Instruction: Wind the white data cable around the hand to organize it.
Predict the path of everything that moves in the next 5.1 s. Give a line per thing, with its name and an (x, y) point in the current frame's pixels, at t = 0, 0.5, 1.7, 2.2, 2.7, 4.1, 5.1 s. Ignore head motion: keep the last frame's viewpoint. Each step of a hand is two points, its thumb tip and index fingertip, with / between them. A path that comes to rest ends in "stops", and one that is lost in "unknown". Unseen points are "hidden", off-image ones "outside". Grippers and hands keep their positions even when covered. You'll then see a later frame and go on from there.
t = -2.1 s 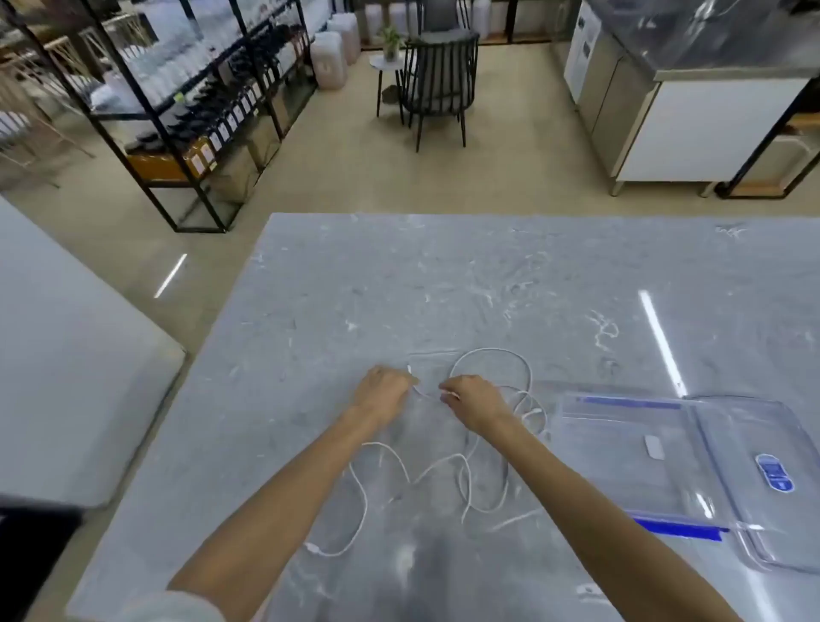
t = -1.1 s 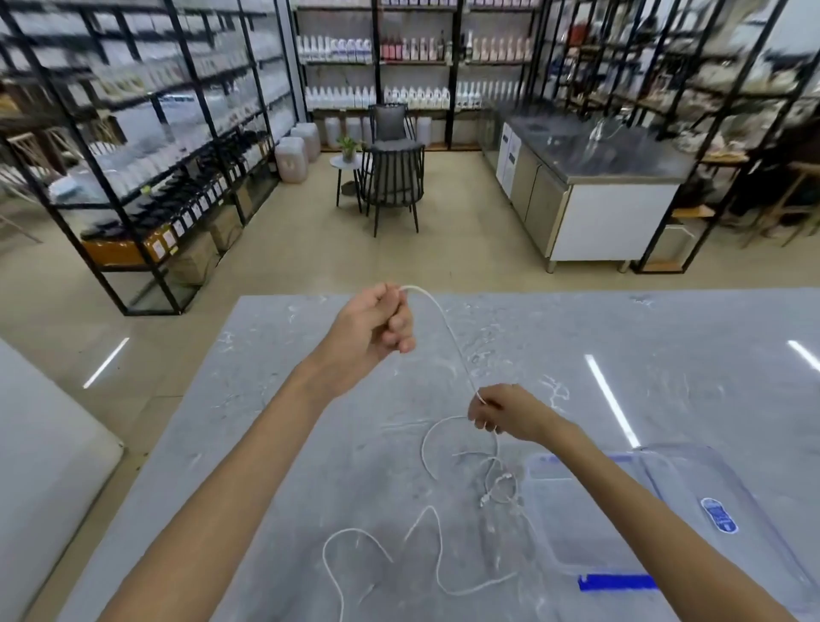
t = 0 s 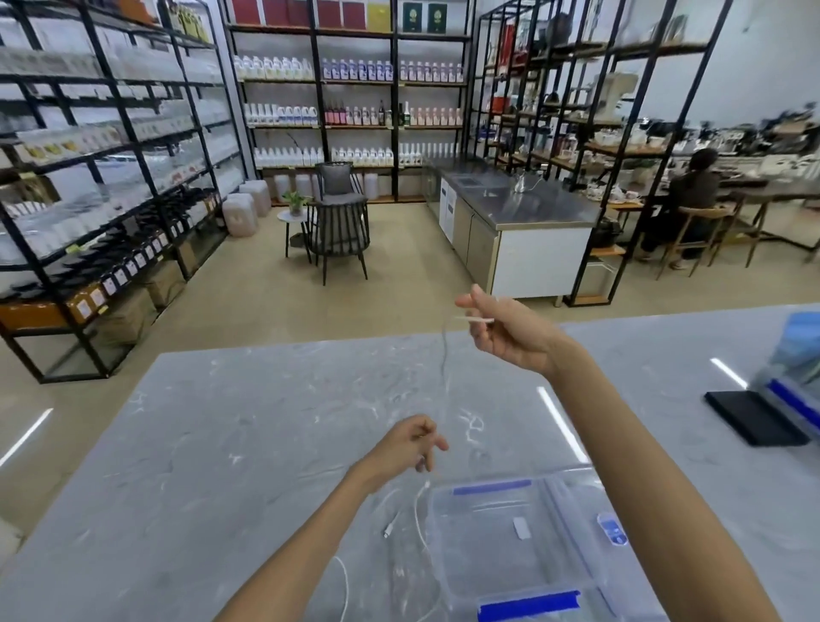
white data cable: (443, 385) (494, 248) (511, 275) (493, 238) (480, 263) (489, 247) (521, 241)
left hand: (435, 433)/(431, 441) (461, 235)/(471, 245) (526, 249)/(537, 239) (539, 191)/(571, 223) (508, 192)/(512, 196) (531, 198)/(547, 209) (569, 242)/(591, 252)
right hand: (473, 290)/(456, 307) (492, 333)/(465, 287) (516, 239)/(499, 217) (510, 218)/(495, 209) (485, 283)/(470, 289) (488, 269)/(479, 289) (521, 210)/(520, 209)

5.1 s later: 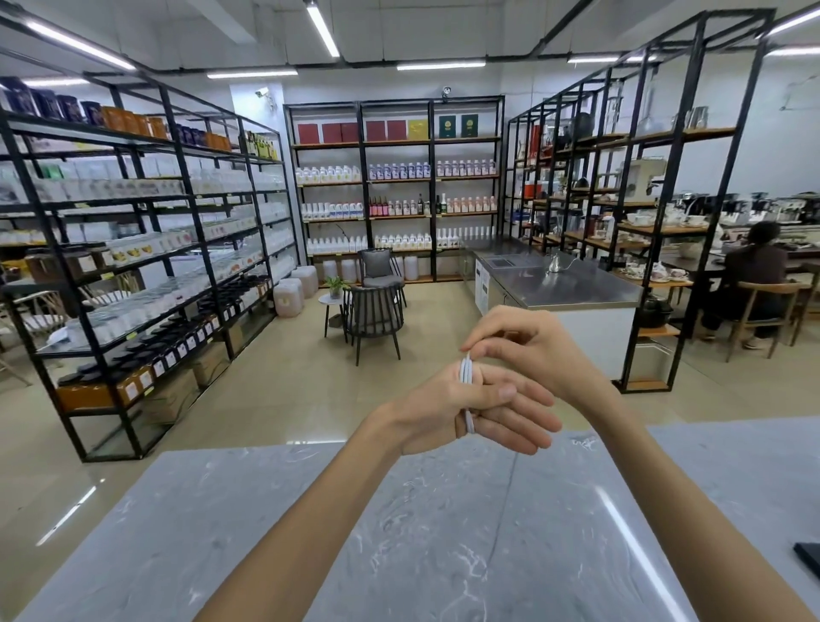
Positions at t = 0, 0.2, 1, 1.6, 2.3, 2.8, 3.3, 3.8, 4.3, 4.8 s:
white data cable: (466, 385) (458, 375) (474, 404) (444, 374) (482, 404) (443, 401) (454, 419) (454, 425) (444, 424) (443, 436)
left hand: (520, 389)/(550, 401) (510, 343)/(536, 359) (477, 335)/(543, 442) (475, 334)/(498, 354) (471, 329)/(556, 446) (470, 350)/(492, 370) (470, 350)/(520, 427) (476, 367)/(495, 409) (455, 362)/(499, 427) (461, 407)/(501, 420)
right hand: (469, 346)/(464, 346) (470, 369)/(456, 372) (481, 351)/(474, 356) (445, 421)/(437, 446) (477, 357)/(471, 364) (445, 440)/(432, 448) (453, 401)/(441, 411) (464, 378)/(460, 382) (452, 378)/(457, 374) (464, 379)/(473, 373)

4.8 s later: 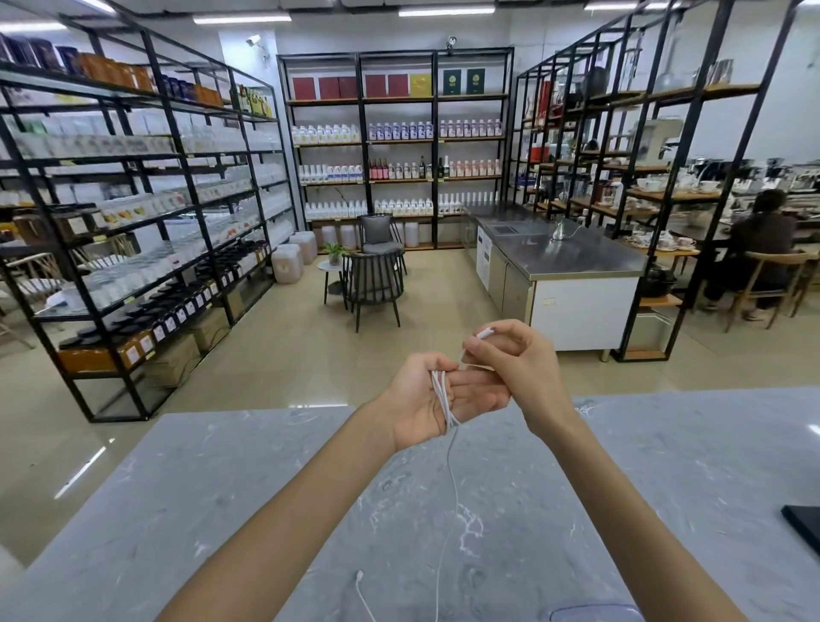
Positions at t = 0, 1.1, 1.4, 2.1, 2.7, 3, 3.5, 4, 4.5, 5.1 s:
white data cable: (443, 400) (453, 383) (418, 355) (484, 391) (507, 427) (463, 351) (495, 422) (462, 408) (483, 443) (484, 446)
left hand: (462, 372)/(504, 386) (487, 328)/(524, 363) (394, 291)/(474, 328) (465, 301)/(556, 413) (494, 337)/(567, 446) (434, 277)/(530, 341) (484, 327)/(565, 439) (454, 333)/(513, 395) (500, 361)/(509, 464) (508, 367)/(506, 468)
right hand: (466, 343)/(475, 337) (449, 391)/(444, 408) (432, 457)/(412, 450) (471, 342)/(470, 343) (507, 362)/(509, 375) (468, 410)/(466, 430) (502, 377)/(497, 384) (479, 443)/(479, 436) (468, 427)/(459, 402) (467, 425)/(473, 402)

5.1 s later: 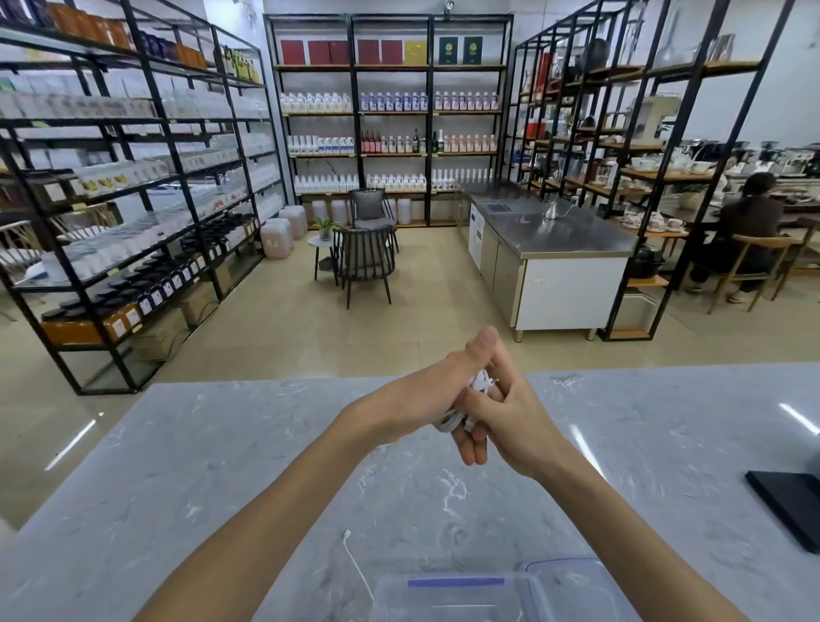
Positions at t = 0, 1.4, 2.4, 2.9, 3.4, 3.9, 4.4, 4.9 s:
white data cable: (466, 404) (425, 392) (409, 376) (413, 399) (438, 391) (428, 391) (421, 393) (417, 387)
left hand: (492, 328)/(487, 426) (432, 345)/(406, 411) (432, 367)/(440, 368) (409, 360)/(427, 381) (411, 371)/(415, 388) (399, 368)/(414, 382) (397, 371)/(418, 395) (383, 365)/(410, 372)
right hand: (450, 385)/(457, 363) (394, 391)/(393, 369) (416, 350)/(412, 383) (430, 361)/(402, 364) (468, 358)/(439, 360) (462, 361)/(433, 361) (430, 380)/(426, 348) (447, 359)/(446, 363)

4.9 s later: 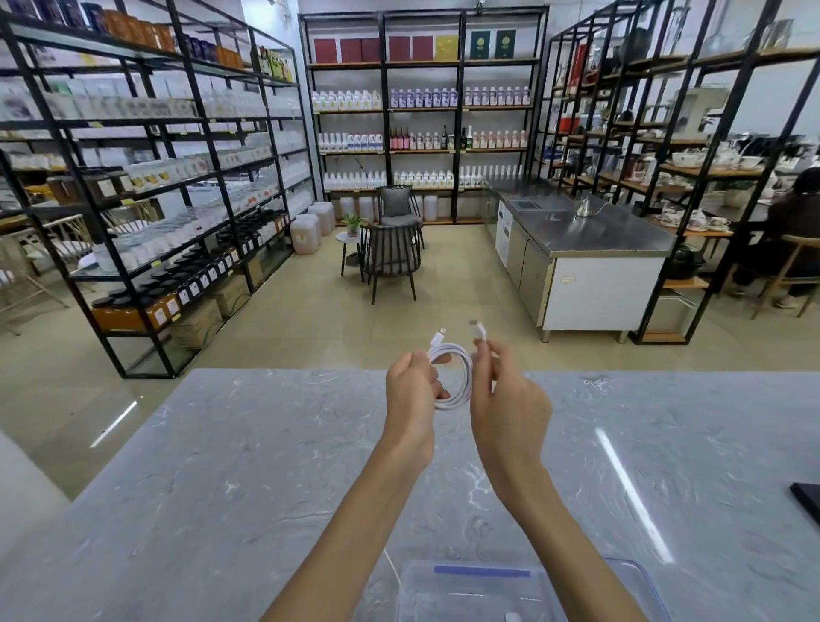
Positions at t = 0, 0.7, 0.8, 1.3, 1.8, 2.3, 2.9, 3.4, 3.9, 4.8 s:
white data cable: (451, 376) (462, 379) (460, 379) (459, 395) (464, 400) (466, 393) (469, 387) (469, 387) (466, 395) (455, 396)
left hand: (418, 354)/(444, 361) (433, 345)/(450, 372) (433, 347)/(447, 373) (445, 356)/(476, 367) (456, 372)/(461, 381) (445, 365)/(456, 373) (444, 364)/(450, 371) (445, 355)/(453, 364) (446, 357)/(450, 387) (432, 357)/(435, 369)
right hand: (482, 349)/(480, 353) (471, 390)/(441, 383) (473, 380)/(442, 381) (454, 353)/(435, 370) (466, 364)/(448, 369) (471, 360)/(447, 368) (468, 387)/(454, 361) (465, 362)/(456, 356) (470, 345)/(454, 339) (469, 419)/(439, 398)

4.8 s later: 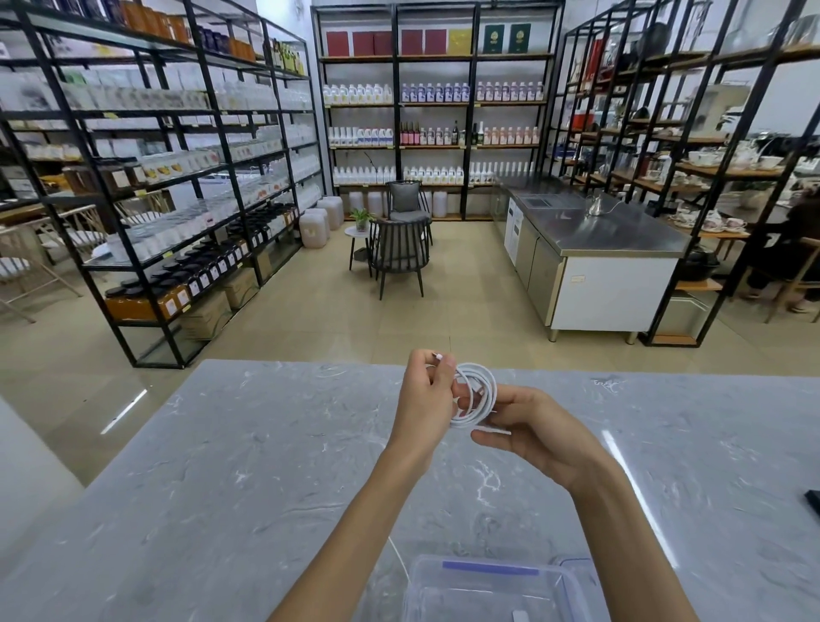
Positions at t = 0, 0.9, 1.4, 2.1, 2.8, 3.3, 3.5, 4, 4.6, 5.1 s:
white data cable: (471, 394) (471, 404) (472, 394) (469, 390) (480, 403) (479, 398) (473, 395) (475, 404) (476, 412) (473, 397)
left hand: (449, 354)/(451, 366) (456, 361)/(454, 376) (450, 357)/(449, 366) (442, 356)/(446, 367) (459, 360)/(461, 377) (453, 358)/(463, 370) (446, 354)/(454, 366) (447, 353)/(457, 366) (459, 386)/(459, 393) (452, 383)/(459, 388)
right hand: (485, 417)/(455, 395) (478, 396)/(469, 386) (461, 400)/(465, 372) (459, 399)/(464, 398) (481, 397)/(488, 393) (491, 385)/(497, 390) (481, 383)/(484, 385) (483, 384)/(472, 375) (493, 389)/(485, 372) (507, 371)/(486, 375)

